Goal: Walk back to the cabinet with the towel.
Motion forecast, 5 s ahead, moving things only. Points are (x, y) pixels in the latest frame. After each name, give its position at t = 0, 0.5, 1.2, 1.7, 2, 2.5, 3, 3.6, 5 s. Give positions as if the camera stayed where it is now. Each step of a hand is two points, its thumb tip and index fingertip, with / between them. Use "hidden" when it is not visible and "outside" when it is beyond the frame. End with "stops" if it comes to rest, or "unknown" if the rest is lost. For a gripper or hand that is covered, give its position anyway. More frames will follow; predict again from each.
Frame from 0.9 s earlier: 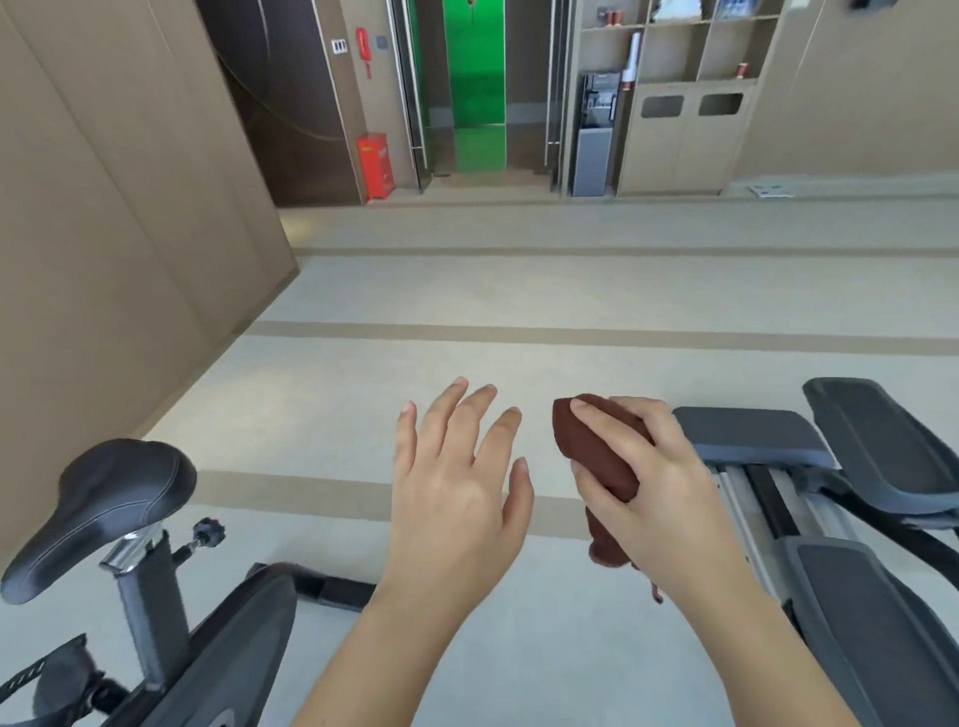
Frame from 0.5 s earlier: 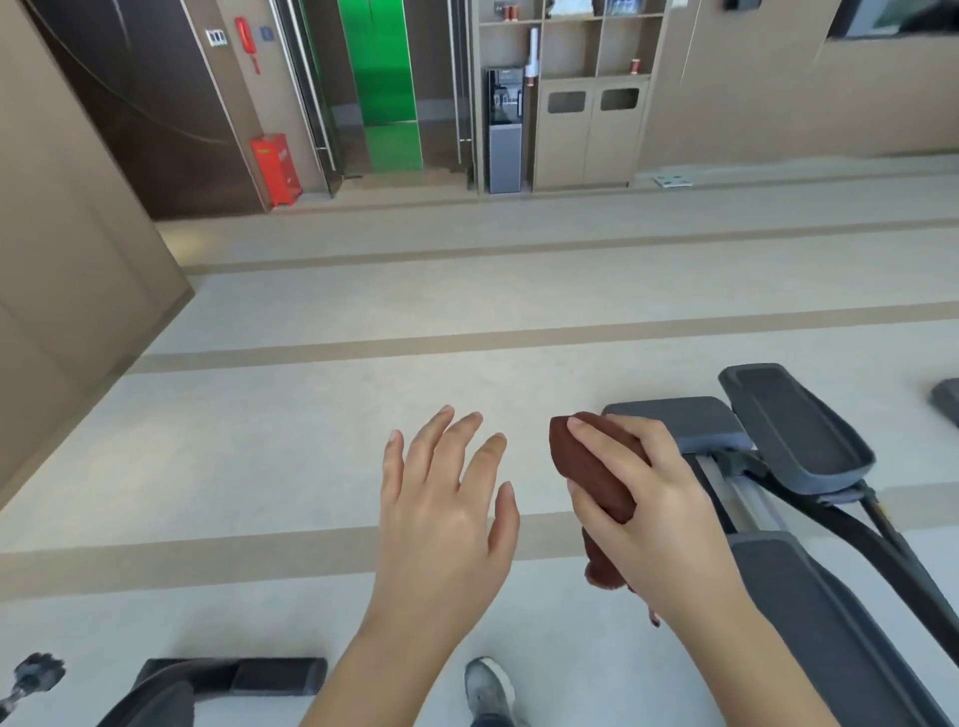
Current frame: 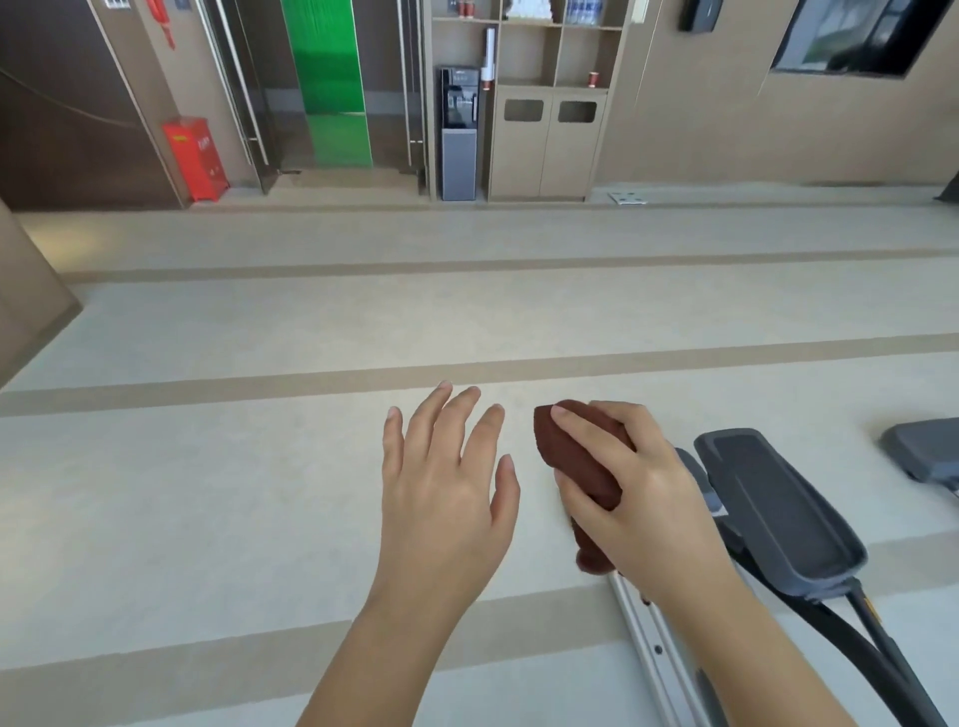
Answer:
rolled brown towel: (586, 474) (522, 289) (449, 167) (420, 124) (437, 107) (453, 90) (462, 70) (489, 56) (463, 17)
left hand: (497, 452)/(489, 416) (478, 273)/(475, 266) (417, 169)/(417, 170) (399, 139)/(399, 130) (419, 116)/(420, 108) (435, 95)/(435, 89) (450, 74)/(449, 70) (477, 55)/(477, 52) (455, 21)/(454, 17)
right hand: (558, 473)/(553, 408) (509, 293)/(506, 258) (441, 171)/(439, 150) (414, 125)/(414, 110) (431, 107)/(431, 94) (449, 91)/(450, 80) (459, 72)/(459, 62) (485, 57)/(486, 48) (460, 18)/(460, 9)

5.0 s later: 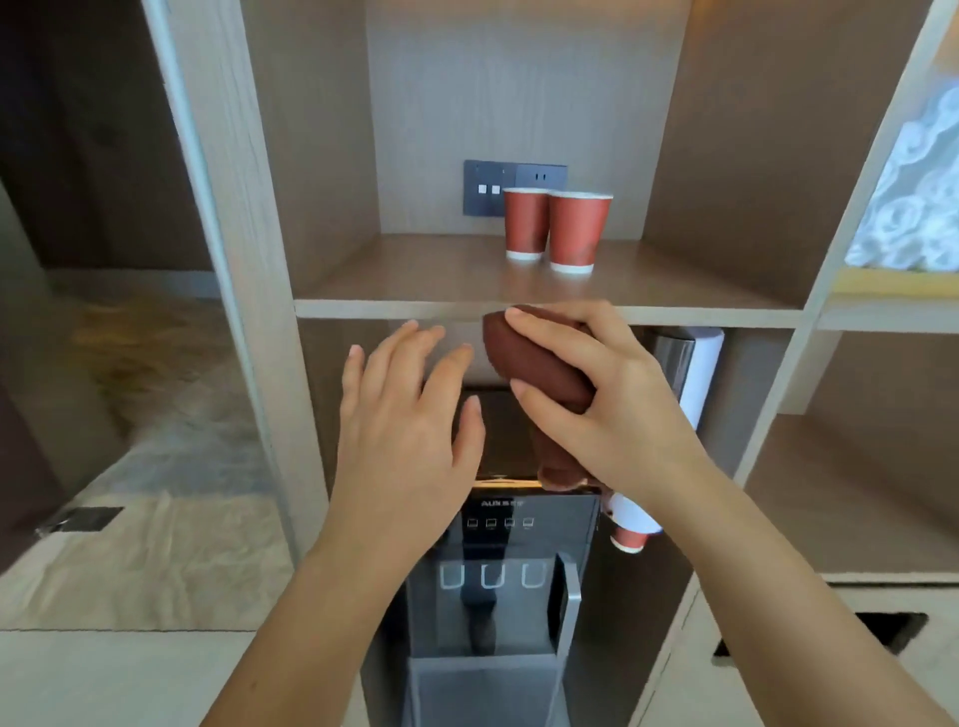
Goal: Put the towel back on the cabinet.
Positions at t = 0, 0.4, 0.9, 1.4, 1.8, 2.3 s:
rolled brown towel: (547, 381) (498, 249) (459, 277) (465, 262) (378, 263) (348, 261)
left hand: (461, 400)/(454, 357) (435, 290)/(431, 257) (407, 271)/(406, 265) (387, 285)/(385, 265) (328, 301)/(327, 271) (307, 309)/(305, 262)
right hand: (515, 383)/(514, 305) (469, 246)/(463, 186) (413, 273)/(436, 218) (465, 286)/(471, 227) (364, 280)/(385, 221) (332, 278)/(368, 230)

